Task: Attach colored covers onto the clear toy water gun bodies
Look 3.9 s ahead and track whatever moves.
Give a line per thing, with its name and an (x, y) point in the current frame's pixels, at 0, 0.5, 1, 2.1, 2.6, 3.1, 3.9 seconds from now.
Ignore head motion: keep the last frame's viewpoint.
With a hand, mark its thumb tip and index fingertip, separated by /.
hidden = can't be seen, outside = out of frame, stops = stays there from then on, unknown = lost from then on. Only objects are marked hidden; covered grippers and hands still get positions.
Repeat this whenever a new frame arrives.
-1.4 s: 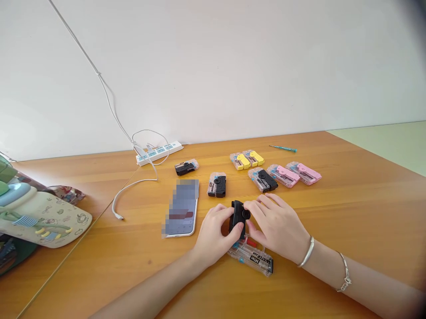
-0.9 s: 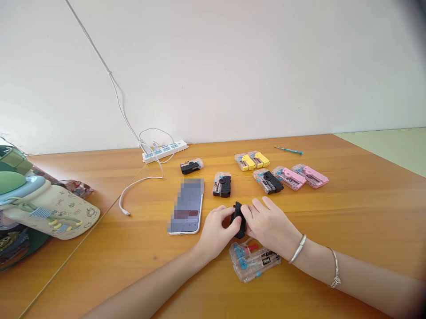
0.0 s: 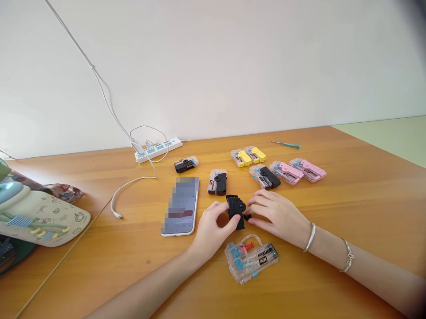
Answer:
black water gun cover: (236, 211) (236, 212) (237, 215) (241, 210) (237, 199) (236, 199) (242, 204)
small round black cap: (254, 209) (257, 212) (252, 213) (249, 212) (242, 210) (239, 210) hidden
left hand: (238, 216)/(242, 212) (237, 214)/(243, 217) (238, 216)/(243, 218) (240, 220)/(247, 210) (235, 209)/(245, 204) (233, 208)/(242, 206) (241, 217)/(239, 229)
right hand: (250, 215)/(248, 215) (258, 204)/(257, 209) (252, 211)/(255, 212) (249, 213)/(249, 211) (253, 214)/(245, 212) (250, 216)/(249, 214) (244, 216)/(253, 212)

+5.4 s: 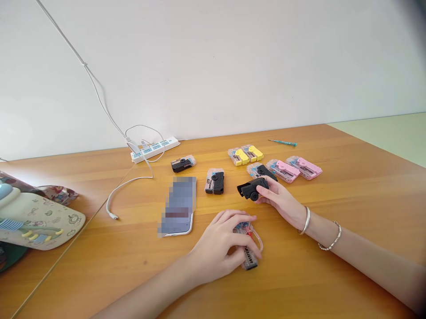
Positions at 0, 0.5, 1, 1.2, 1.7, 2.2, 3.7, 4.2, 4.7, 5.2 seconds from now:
black water gun cover: (252, 189) (252, 187) (245, 194) (243, 205) (247, 206) (247, 211) (247, 210) (246, 211) (246, 210) (251, 207)
clear water gun body: (248, 245) (246, 241) (223, 204) (222, 206) (224, 209) (226, 212) (227, 218) (227, 217) (228, 217) (231, 213)
small round black cap: (254, 196) (249, 193) (243, 200) (238, 210) (241, 212) (242, 219) (243, 217) (242, 217) (243, 217) (247, 214)
left hand: (236, 245)/(262, 261) (250, 243)/(246, 217) (226, 200)/(224, 191) (224, 199)/(224, 194) (226, 203)/(224, 199) (229, 207)/(227, 203) (231, 211)/(230, 209) (231, 210)/(231, 206) (232, 211)/(230, 206) (240, 220)/(233, 202)
right hand: (255, 187)/(253, 184) (254, 187)/(258, 184) (251, 195)/(248, 190) (247, 206)/(251, 202) (248, 208)/(246, 199) (247, 211)/(240, 204) (247, 206)/(243, 205) (246, 208)/(244, 205) (246, 207)/(243, 205) (250, 203)/(247, 198)

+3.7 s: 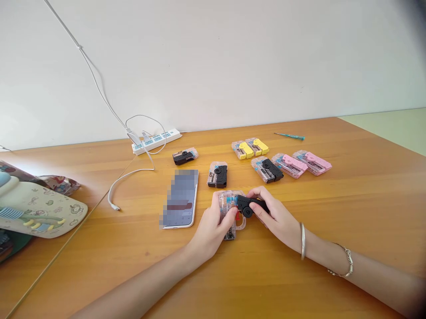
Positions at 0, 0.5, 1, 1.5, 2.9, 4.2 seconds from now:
clear water gun body: (230, 213) (230, 212) (231, 212) (234, 208) (236, 218) (232, 200)
left hand: (235, 206)/(233, 203) (234, 205)/(234, 200) (236, 206)/(233, 201) (243, 215)/(236, 197) (238, 209)/(238, 196) (235, 203)/(234, 191)
right hand: (251, 201)/(247, 200) (250, 203)/(248, 199) (250, 202)/(247, 200) (254, 199)/(251, 193) (256, 198)/(250, 194) (251, 216)/(242, 198)

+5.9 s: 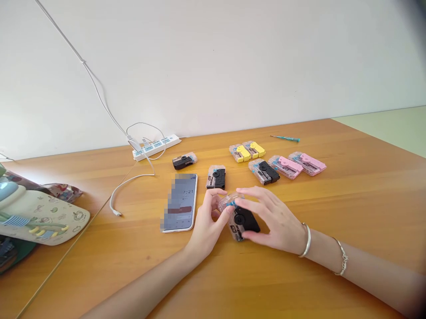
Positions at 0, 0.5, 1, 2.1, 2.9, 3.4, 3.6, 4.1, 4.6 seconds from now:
black water gun cover: (247, 220) (247, 220) (252, 197) (247, 172) stops
clear water gun body: (233, 218) (235, 216) (240, 193) (237, 173) stops
black water gun cover: (220, 178) (220, 178) (221, 179) (243, 214) (252, 203) (253, 207) (251, 206) (248, 205) (253, 205)
clear water gun body: (212, 176) (212, 176) (213, 175) (232, 214) (237, 224) (238, 225) (237, 222) (231, 215) (227, 221)
left hand: (231, 205)/(227, 198) (231, 208)/(235, 192) (229, 210)/(233, 192) (244, 229)/(242, 201) (248, 240)/(244, 205) (248, 243)/(246, 204) (245, 236)/(248, 201) (239, 217)/(243, 199) (242, 225)/(236, 215)
right hand: (244, 230)/(235, 204) (246, 236)/(233, 196) (252, 203)/(239, 191) (243, 229)/(236, 197) (261, 209)/(241, 192) (258, 209)/(240, 196) (258, 208)/(239, 193) (255, 208)/(239, 197) (246, 212)/(241, 201)

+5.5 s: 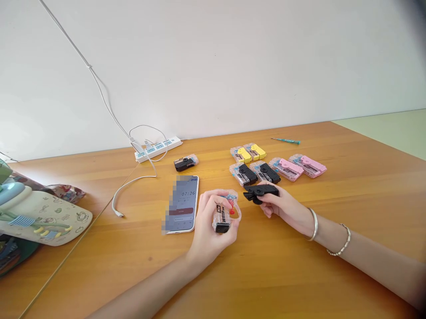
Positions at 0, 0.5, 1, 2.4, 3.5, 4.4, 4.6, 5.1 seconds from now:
black water gun cover: (261, 191) (258, 193) (250, 211) (237, 204) (236, 199) (251, 224) (246, 226) (241, 226)
clear water gun body: (225, 213) (243, 224) (236, 229) stops
small round black cap: hidden (253, 200) (250, 223) hidden (249, 197) hidden hidden hidden
small round black cap: hidden hidden hidden hidden hidden (251, 211) (251, 216) (248, 220)
left hand: (234, 219)/(231, 214) (258, 248)/(252, 219) (240, 217)/(240, 225) (237, 213)/(235, 226) (234, 207)/(237, 220) (240, 220)/(253, 221) (247, 223)/(252, 217) (240, 226)/(249, 219)
right hand: (255, 196)/(258, 194) (253, 197)/(255, 190) (252, 216)/(249, 201) (251, 213)/(250, 214) (257, 196)/(256, 203) (260, 215)/(248, 209) (259, 217)/(249, 212) (253, 221)/(250, 219)

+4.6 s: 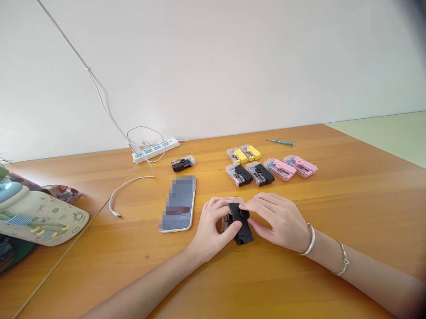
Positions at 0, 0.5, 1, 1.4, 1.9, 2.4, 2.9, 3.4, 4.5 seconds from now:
black water gun cover: (240, 223) (236, 224) (230, 224) (227, 218) (226, 214) (229, 217) (230, 217) (235, 223) (233, 222)
small round black cap: (244, 214) (242, 218) (240, 212) (239, 207) (238, 201) (249, 203) (248, 203) (241, 215) (241, 218)
left hand: (241, 220)/(246, 215) (234, 224)/(243, 217) (230, 219)/(236, 220) (225, 210)/(233, 216) (224, 206)/(234, 207) (228, 209)/(235, 209) (229, 211)/(237, 212) (235, 218)/(242, 215) (236, 224)/(241, 231)
right hand: (252, 215)/(242, 210) (247, 219)/(244, 217) (240, 216)/(242, 219) (230, 211)/(237, 209) (245, 199)/(242, 204) (256, 201)/(253, 203) (252, 201)/(249, 201) (244, 214)/(243, 213) (242, 219)/(245, 223)

